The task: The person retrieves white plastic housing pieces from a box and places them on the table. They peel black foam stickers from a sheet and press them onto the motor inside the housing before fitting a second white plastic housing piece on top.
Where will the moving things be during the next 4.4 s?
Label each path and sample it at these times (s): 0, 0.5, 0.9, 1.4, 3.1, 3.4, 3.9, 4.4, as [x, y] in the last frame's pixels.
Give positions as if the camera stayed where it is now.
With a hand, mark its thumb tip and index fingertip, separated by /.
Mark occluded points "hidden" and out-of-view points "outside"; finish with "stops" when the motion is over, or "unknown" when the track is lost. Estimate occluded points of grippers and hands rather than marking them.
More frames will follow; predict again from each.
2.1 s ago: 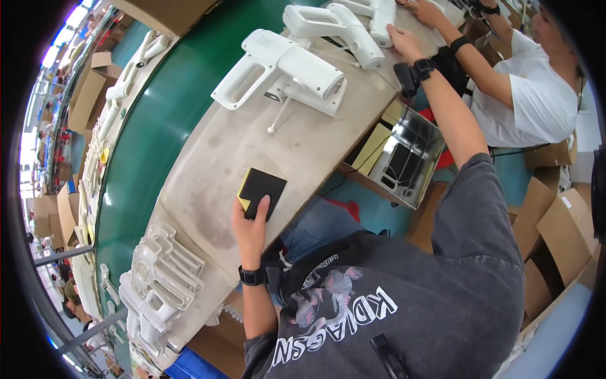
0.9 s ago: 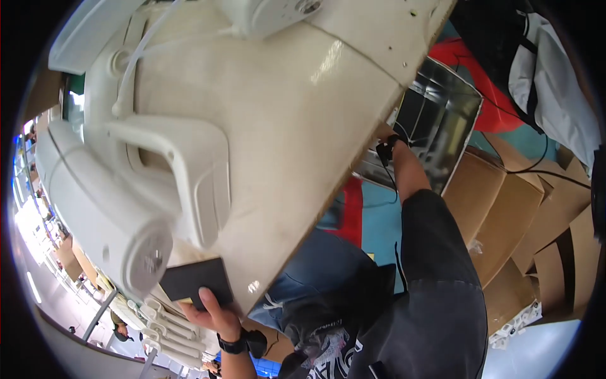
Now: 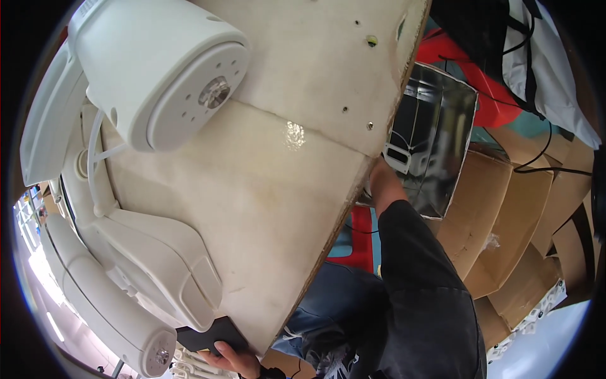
small black foam sticker sheet: [214, 336] [215, 341] [219, 338] [214, 331] [236, 344] [229, 342] [232, 332] [235, 337]
long yellow-backed black foam sheet: hidden hidden hidden hidden [165, 305] [190, 293] [185, 315] outside
left hand: [209, 343]/[190, 330] [209, 345]/[190, 336] [212, 347]/[190, 331] [214, 339]/[195, 324] [240, 344]/[216, 340] [234, 341]/[211, 339] [257, 333]/[215, 330] [255, 336]/[218, 335]
right hand: [343, 137]/[369, 137] [345, 140]/[373, 135] [349, 134]/[370, 138] [345, 137]/[358, 135] [196, 334]/[178, 284] [223, 316]/[191, 270] [214, 324]/[162, 306] outside

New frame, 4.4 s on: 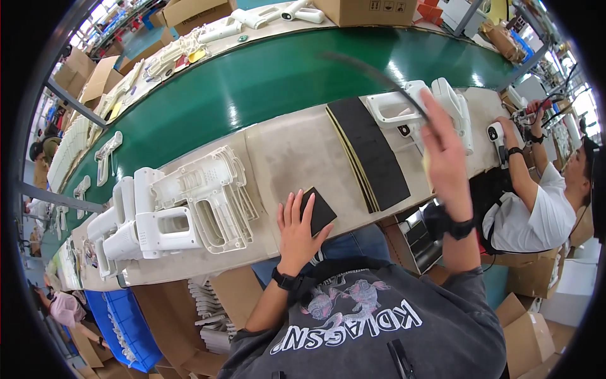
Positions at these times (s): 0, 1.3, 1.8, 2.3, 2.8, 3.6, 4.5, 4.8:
small black foam sticker sheet: [317, 210] [302, 202] [289, 201] [294, 202] [302, 204] stops
long yellow-backed black foam sheet: [402, 93] [322, 177] [322, 177] [318, 170] [326, 165] [361, 155] [358, 152] [360, 158]
long pre-cut black foam sheet: [370, 153] [367, 147] [325, 178] [287, 204] [275, 222] [293, 215] [297, 220] [302, 216]
left hand: [330, 225]/[312, 195] [317, 207]/[287, 190] [309, 214]/[298, 201] [296, 232]/[264, 209] [287, 245]/[246, 224] [303, 237]/[267, 211] [304, 234]/[270, 210] [309, 234]/[276, 208]
right hand: [413, 132]/[415, 100] [363, 166]/[392, 131] [329, 205]/[356, 149] [323, 190]/[330, 158] [326, 176]/[335, 134] [365, 176]/[373, 149] [351, 168]/[372, 135] [356, 170]/[378, 139]

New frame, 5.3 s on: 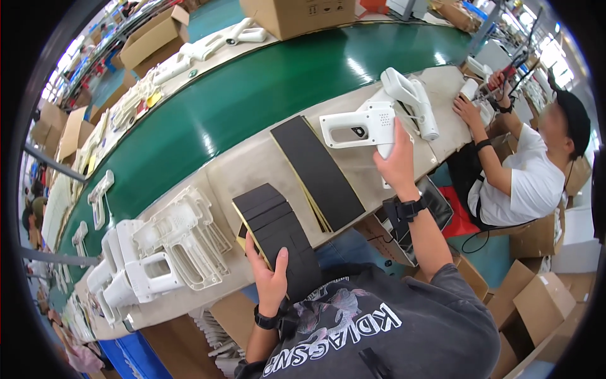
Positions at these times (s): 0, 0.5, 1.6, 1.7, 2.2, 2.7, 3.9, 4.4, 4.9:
stack of long black foam sheets: [317, 173] [317, 173] [317, 173] [317, 173] [320, 158] [346, 151] [325, 159] [351, 155] [355, 155]
long yellow-backed black foam sheet: [319, 171] [319, 171] [319, 171] [319, 171] [321, 155] [346, 149] hidden hidden hidden
long pre-cut black foam sheet: [279, 239] [278, 239] [281, 234] [277, 226] [313, 192] [326, 183] [325, 156] [346, 165] [358, 153]
assembled white plastic housing: [377, 128] [448, 93] [411, 96] stops
left hand: [283, 250]/[249, 229] [281, 248]/[248, 228] [283, 238]/[252, 219] [281, 235]/[249, 216] [290, 185]/[298, 173] [311, 179]/[308, 162] [296, 131]/[250, 90] [281, 215]/[269, 199] [278, 238]/[242, 211]
right hand: [381, 148]/[400, 116] [447, 108]/[463, 93] [400, 138]/[402, 123] [360, 168]/[363, 145] [337, 179]/[345, 154] [371, 160]/[373, 141] [363, 218]/[356, 194] [386, 188]/[389, 166] [392, 174]/[394, 158]

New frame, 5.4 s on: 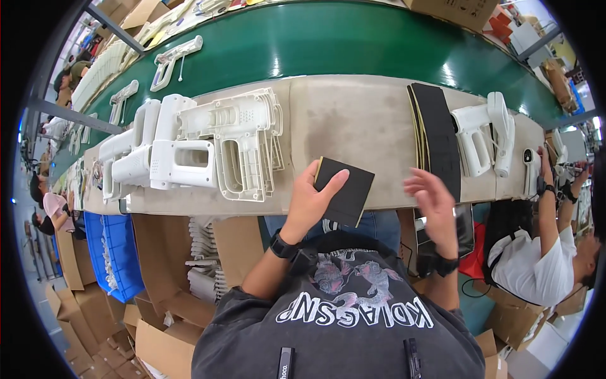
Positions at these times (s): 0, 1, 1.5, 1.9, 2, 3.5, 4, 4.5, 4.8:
small black foam sticker sheet: [343, 190] [296, 208] [310, 179] [311, 180] [311, 180] [298, 172] [305, 175] [307, 194] [305, 194]
left hand: [346, 173]/[339, 170] [332, 190]/[332, 181] [276, 199]/[290, 198] [260, 175]/[288, 185] [261, 174]/[289, 185] [333, 176]/[319, 154] [332, 174]/[324, 158] [339, 169]/[332, 151] [335, 164]/[326, 146]
right hand: [416, 191]/[414, 172] [358, 179]/[355, 183] [363, 149]/[359, 155] [362, 153]/[361, 160] [363, 151]/[362, 158] [352, 145]/[348, 146] [346, 152]/[345, 150] [351, 152]/[349, 139] [347, 149]/[347, 132]

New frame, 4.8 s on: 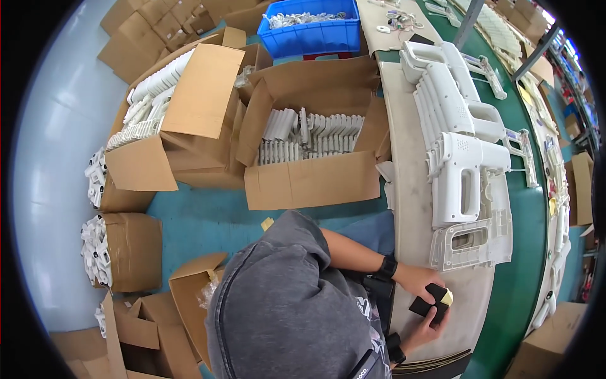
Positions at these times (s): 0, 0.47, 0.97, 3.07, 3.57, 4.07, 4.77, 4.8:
small black foam sticker sheet: [432, 303] [428, 302] [424, 299] [427, 298] stops
left hand: [429, 303]/[442, 292] [424, 300]/[437, 290] [420, 296]/[431, 281] [425, 291]/[441, 278] stops

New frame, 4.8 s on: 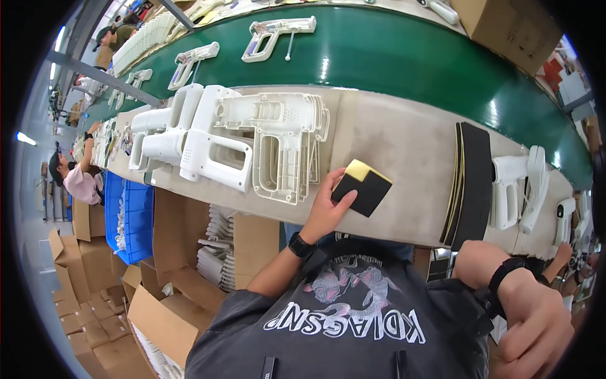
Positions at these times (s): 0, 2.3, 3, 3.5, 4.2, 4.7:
small black foam sticker sheet: [362, 188] [370, 189] [371, 194] [372, 198] [366, 212] [357, 230]
open white housing with motor: [276, 34] [276, 34] [293, 33] [299, 32] [381, 72] [383, 157]

